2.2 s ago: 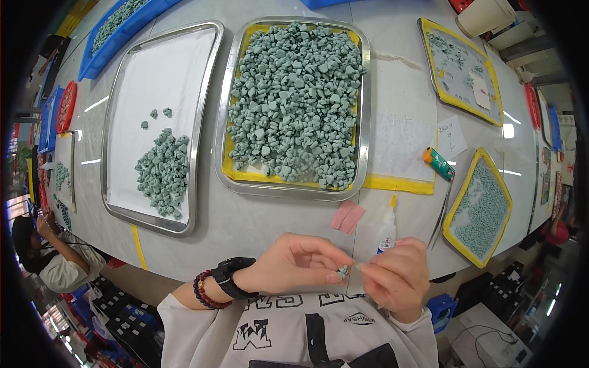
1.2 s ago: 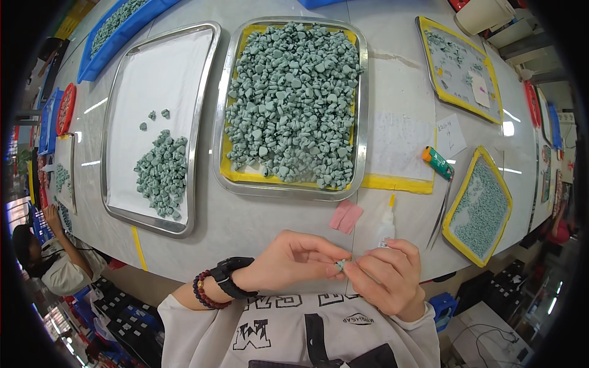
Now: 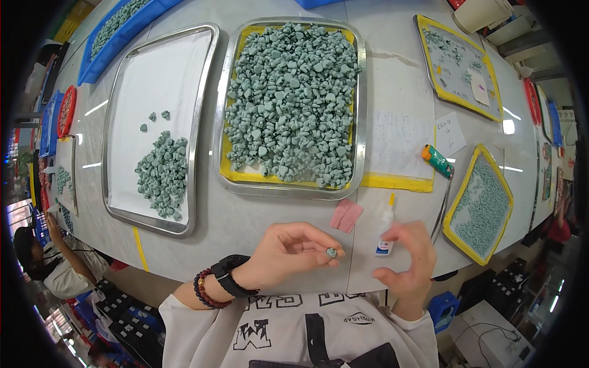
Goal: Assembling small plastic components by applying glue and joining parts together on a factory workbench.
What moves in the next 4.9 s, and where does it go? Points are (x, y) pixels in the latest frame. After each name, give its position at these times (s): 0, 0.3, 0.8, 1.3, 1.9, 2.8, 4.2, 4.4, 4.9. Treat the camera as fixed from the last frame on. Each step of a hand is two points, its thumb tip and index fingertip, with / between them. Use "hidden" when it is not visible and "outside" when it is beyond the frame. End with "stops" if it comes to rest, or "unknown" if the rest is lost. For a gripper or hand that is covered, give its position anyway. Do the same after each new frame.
white glue bottle with yellow nozzle: (386, 232) (389, 251) (392, 299) (392, 298) (392, 299) (394, 244) (422, 271) (424, 272) (450, 295)
small green plastic part: (331, 252) (336, 255) (335, 258) (335, 258) (334, 257) (335, 256) (191, 89) stops
left hand: (324, 261)/(337, 245) (324, 261)/(337, 245) (326, 264)/(335, 252) (327, 266)/(334, 251) (326, 267)/(334, 250) (329, 265)/(338, 252) (263, 140)/(265, 119) (260, 129)/(262, 114) (326, 256)/(338, 243)
right hand: (364, 262)/(378, 241) (360, 273)/(384, 233) (400, 329)/(370, 284) (392, 314)/(361, 277) (391, 315)/(362, 279) (386, 229)/(394, 214) (402, 257)/(423, 239) (405, 257)/(425, 237) (434, 308)/(452, 260)

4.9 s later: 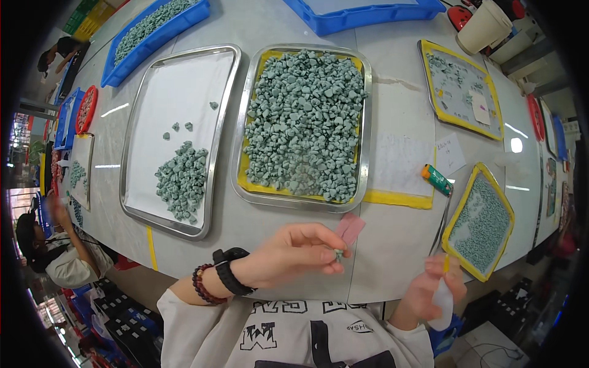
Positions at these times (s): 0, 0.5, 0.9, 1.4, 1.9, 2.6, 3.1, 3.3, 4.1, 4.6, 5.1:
white glue bottle with yellow nozzle: (442, 300) (387, 282) (383, 275) (380, 276) (380, 274) (381, 274) (395, 250) (395, 242) stops
small green plastic part: (339, 255) (337, 247) (336, 247) (336, 249) (336, 249) (336, 251) (329, 248) (330, 252) (334, 256) (336, 259) (340, 262)
left hand: (328, 260)/(339, 249) (328, 253)/(340, 239) (327, 253)/(340, 239) (330, 259)/(340, 240) (329, 259)/(339, 240) (329, 260)/(338, 242) (323, 257)/(329, 241) (325, 262)/(335, 244) (328, 265)/(336, 251) (328, 269)/(336, 254) (330, 270)/(340, 255)
right hand: (428, 315)/(446, 269) (394, 323)/(374, 264) (373, 300)/(362, 260) (368, 301)/(359, 263) (365, 296)/(357, 263) (366, 296)/(359, 263) (391, 241)/(389, 226) (464, 238)/(468, 229) (464, 230)/(466, 229) (463, 229)/(466, 226) (449, 244)/(452, 240)

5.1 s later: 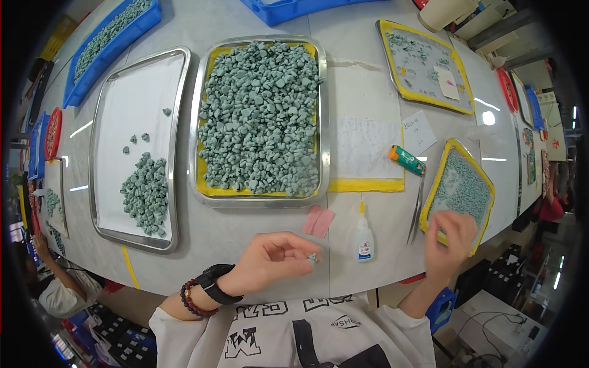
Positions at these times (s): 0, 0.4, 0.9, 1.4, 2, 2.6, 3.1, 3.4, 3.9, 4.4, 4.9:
white glue bottle with yellow nozzle: (364, 238) (364, 238) (364, 238) (364, 238) (364, 238) (364, 238) (364, 238) (361, 239) (385, 280) (400, 276) (397, 284)
small green plastic part: (313, 258) (313, 262) (312, 255) (309, 257) (311, 259) (311, 259) (309, 256) (311, 259) (158, 164) hidden hidden
small green plastic part: hidden hidden hidden hidden hidden hidden hidden hidden hidden (237, 176) (311, 251)
left hand: (303, 267)/(311, 251) (307, 269)/(316, 253) (304, 264)/(313, 250) (303, 261)/(311, 249) (301, 264)/(312, 252) (300, 263)/(313, 254) (300, 263)/(310, 249) (299, 261)/(311, 249) (175, 195)/(173, 180) (235, 181)/(237, 173) (301, 257)/(312, 243)
right hand: (427, 224)/(429, 219) (332, 266)/(323, 258) (332, 264)/(321, 256) (320, 261)/(319, 256) (322, 261)/(324, 258) (321, 261)/(324, 257) (336, 267)/(346, 253) (350, 263)/(360, 224) (351, 295)/(370, 253) (386, 290)/(376, 243) (370, 289)/(359, 252)

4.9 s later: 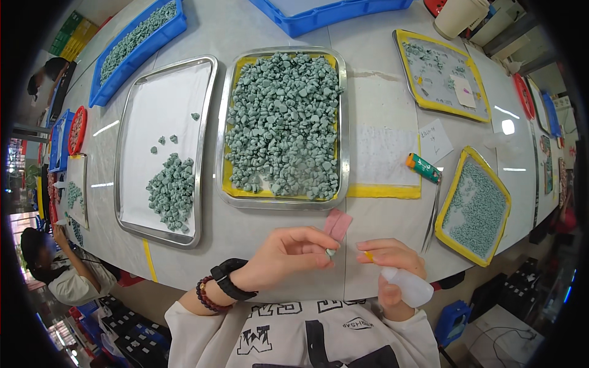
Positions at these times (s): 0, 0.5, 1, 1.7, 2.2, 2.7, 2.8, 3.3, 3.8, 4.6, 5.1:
white glue bottle with yellow nozzle: (408, 283) (387, 284) (382, 283) (376, 280) (376, 281) (366, 237) (351, 221) stops
left hand: (321, 257)/(331, 244) (316, 252)/(327, 239) (318, 255)/(327, 239) (320, 258)/(330, 240) (320, 259)/(329, 240) (315, 258)/(323, 243) (315, 257)/(323, 242) (317, 261)/(326, 249) (318, 263)/(327, 249) (323, 270)/(337, 249) (324, 267)/(334, 252)
right hand: (384, 290)/(375, 254) (365, 291)/(357, 259) (368, 299)/(352, 261) (359, 293)/(344, 260) (360, 295)/(347, 259) (377, 230)/(378, 213) (400, 227)/(399, 212) (460, 216)/(463, 213) (467, 221)/(470, 219) (361, 267)/(365, 265) (339, 264)/(342, 260)

